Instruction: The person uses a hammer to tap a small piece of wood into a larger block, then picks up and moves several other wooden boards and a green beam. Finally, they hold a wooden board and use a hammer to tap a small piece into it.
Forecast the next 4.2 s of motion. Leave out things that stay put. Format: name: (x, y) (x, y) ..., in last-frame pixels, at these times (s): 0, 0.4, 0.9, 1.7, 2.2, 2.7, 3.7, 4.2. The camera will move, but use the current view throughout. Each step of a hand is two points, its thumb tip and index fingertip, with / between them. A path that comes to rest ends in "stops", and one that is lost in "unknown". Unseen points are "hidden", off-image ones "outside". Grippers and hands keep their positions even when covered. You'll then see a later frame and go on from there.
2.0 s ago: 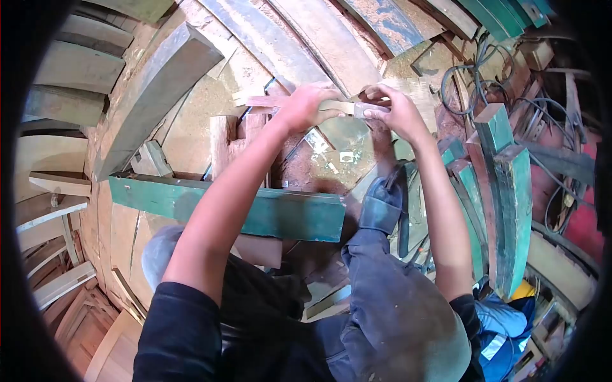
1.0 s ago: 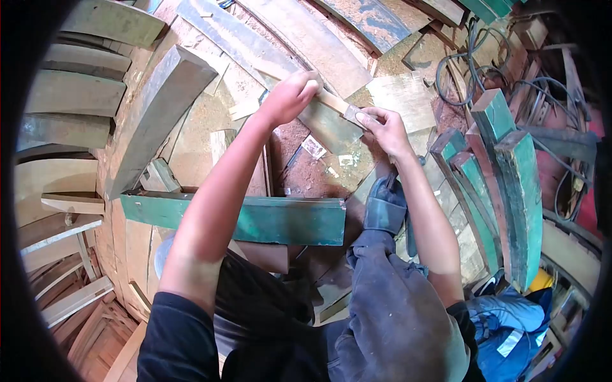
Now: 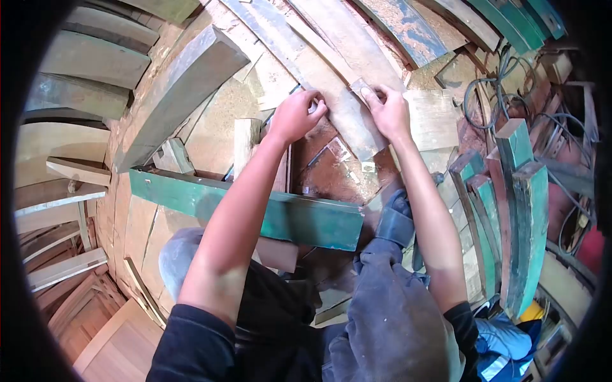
thin wooden strip with small end block: (337, 63) (338, 64) (340, 64) (343, 70) (234, 114) (211, 144) (214, 142) (209, 140)
left hand: (324, 104)/(319, 101) (317, 87)/(320, 85) (340, 98)/(335, 95) (241, 75)/(252, 66) (186, 147)/(186, 133) (242, 151)/(242, 123) (214, 149)/(219, 149) (237, 142)/(234, 133)
right hand: (366, 92)/(372, 91) (364, 91)/(373, 89) (364, 88)/(374, 88) (355, 95)/(369, 86) (293, 129)/(290, 115) (251, 142)/(251, 133) (276, 144)/(255, 138) (274, 144)/(255, 137)

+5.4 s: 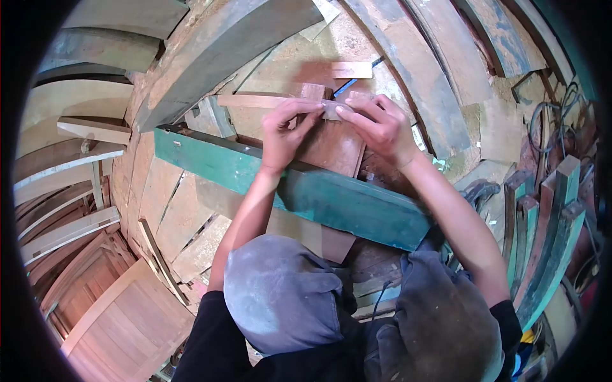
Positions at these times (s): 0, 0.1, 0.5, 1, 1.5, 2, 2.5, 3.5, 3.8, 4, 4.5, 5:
thin wooden strip with small end block: (290, 102) (289, 104) (290, 103) (289, 104) (293, 105) (287, 106) (280, 106) (274, 108) (276, 109) (280, 107) (288, 103) (291, 100)
claw hammer: hidden hidden hidden hidden (481, 217) (480, 216) (415, 137) (384, 134) (402, 127) (416, 115) (402, 115) (400, 128)
left hand: (316, 115)/(320, 105) (318, 116)/(322, 106) (321, 115)/(325, 105) (323, 116)/(326, 101) (323, 117)/(319, 97) (320, 116)/(315, 89) (319, 118)/(311, 88) (318, 119)/(307, 82) (321, 121)/(309, 83) (323, 123)/(318, 91) (318, 121)/(323, 101) (314, 117)/(322, 100)
right hand: (355, 121)/(343, 109) (355, 121)/(342, 110) (355, 120)/(341, 110) (353, 123)/(340, 113) (481, 226)/(494, 220) (467, 240)/(471, 240) (428, 190)/(431, 176) (400, 186)/(405, 178) (409, 186)/(413, 173) (417, 183)/(422, 185) (412, 179)/(418, 179) (414, 187)/(417, 166)

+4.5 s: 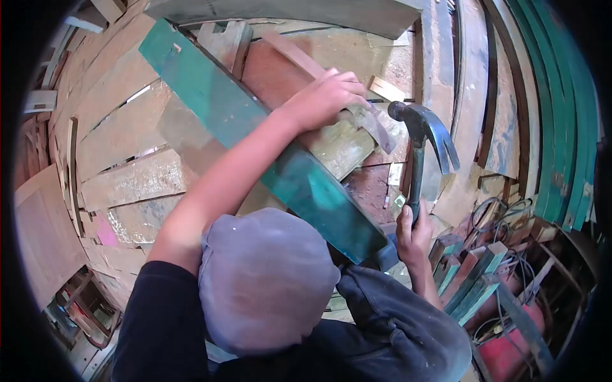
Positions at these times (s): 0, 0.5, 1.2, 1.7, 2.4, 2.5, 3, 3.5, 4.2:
claw hammer: (420, 158) (412, 166) (415, 169) (409, 178) (403, 172) (405, 161) (426, 155) (448, 191) (401, 184)
left hand: (349, 118)/(368, 107) (341, 111)/(360, 103) (342, 119)/(363, 110) (344, 114)/(361, 106) (342, 115)/(359, 106) (344, 114)/(361, 105) (346, 116)/(362, 108) (363, 112)/(367, 95) (340, 105)/(360, 104)
right hand: (403, 207)/(404, 209) (402, 215)/(411, 200) (406, 213)/(412, 202) (398, 212)/(403, 207) (392, 207)/(399, 198) (398, 200)/(402, 194) (410, 200)/(408, 205) (433, 215)/(421, 221) (389, 213)/(396, 202)

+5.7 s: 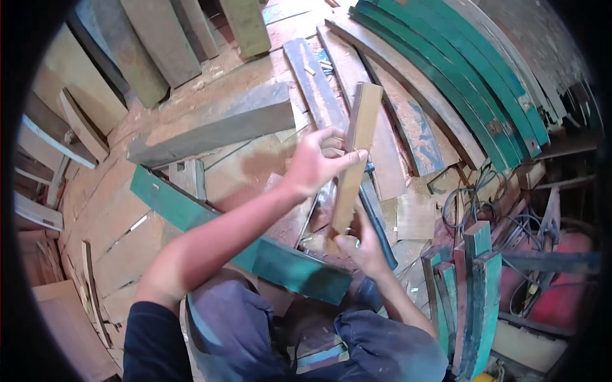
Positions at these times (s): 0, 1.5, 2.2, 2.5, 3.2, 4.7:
thin wooden strip with small end block: (356, 158) (395, 216) (298, 205) (338, 185) (371, 181) (342, 176)
claw hammer: (377, 220) (377, 220) (388, 211) (381, 210) (529, 339) hidden
left hand: (363, 157)/(350, 140) (207, 157)/(214, 149) (307, 198)/(302, 208) (351, 172)/(346, 178) (383, 171)/(379, 177) (352, 180)/(346, 181)
right hand: (338, 232)/(344, 209) (386, 259)/(390, 253) (380, 239)/(402, 225) (378, 247)/(386, 243) (499, 353)/(486, 361) unknown

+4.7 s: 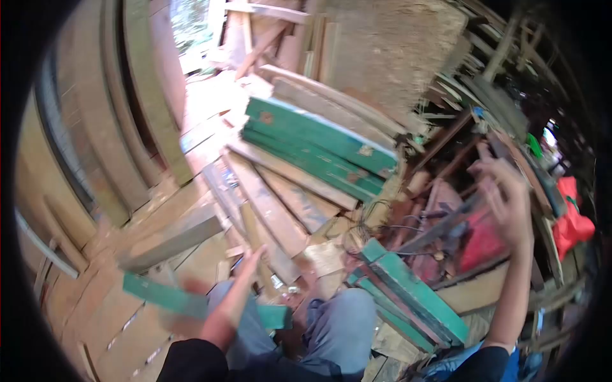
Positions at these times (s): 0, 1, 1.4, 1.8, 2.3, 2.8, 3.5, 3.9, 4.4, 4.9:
thin wooden strip with small end block: (256, 248) (326, 190) (290, 205) (269, 229) (272, 239) (263, 238) (257, 242) (267, 242) (288, 242) (296, 243)
wide light wooden board: (191, 326) (191, 326) (191, 326) (189, 327) (185, 335) (116, 350) (141, 350) (126, 346) (126, 343) (123, 322)
left hand: (262, 248)/(260, 250) (230, 274)/(231, 267) (206, 337)/(190, 324) (179, 327)/(170, 331) (158, 333)/(154, 337) (98, 356)/(89, 356) (148, 351)/(136, 351) (129, 348)/(120, 347) (83, 349)/(88, 356) (90, 335)/(89, 334)
right hand: (481, 186)/(479, 168) (334, 211)/(334, 207) (310, 224)/(311, 219) (296, 241)/(298, 239) (298, 249)/(299, 248) (291, 248)/(292, 248) (285, 251)/(285, 249) (294, 251)/(295, 250) (311, 250)/(316, 251) (320, 252)/(324, 254)

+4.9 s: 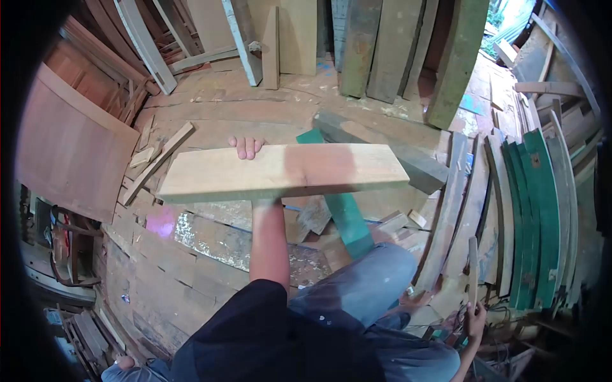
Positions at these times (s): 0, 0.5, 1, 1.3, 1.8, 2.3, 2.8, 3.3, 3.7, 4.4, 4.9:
thin wooden strip with small end block: (472, 282) (470, 284) (467, 294) (465, 294) (462, 257) (462, 246) (462, 246) (462, 246) (462, 246) (462, 246) hidden
wide light wooden board: (285, 172) (327, 169) (331, 167) (319, 189) (229, 208) (292, 224) (287, 243) (322, 243) (213, 222) (30, 155) (164, 143)
thick grey wooden beam: (387, 148) (387, 148) (387, 148) (387, 148) (387, 148) (387, 148) (379, 152) (380, 150) (377, 155) stops
left hand: (229, 146)/(231, 146) (267, 159)/(276, 155) (302, 143)/(310, 139) (283, 163)/(292, 157) (180, 189)/(190, 182) (220, 198)/(231, 196) (218, 226)/(230, 225) (234, 216)/(255, 223) (65, 156)/(102, 186) unknown
right hand: (469, 305)/(468, 308) (467, 306)/(466, 311) (463, 314)/(463, 316) (461, 316)/(463, 317) (456, 279)/(465, 276) (448, 202)/(453, 190) (425, 184)/(434, 157) (434, 180)/(447, 161) (444, 308)/(450, 295) (472, 331)/(478, 320) (399, 148)/(402, 122)

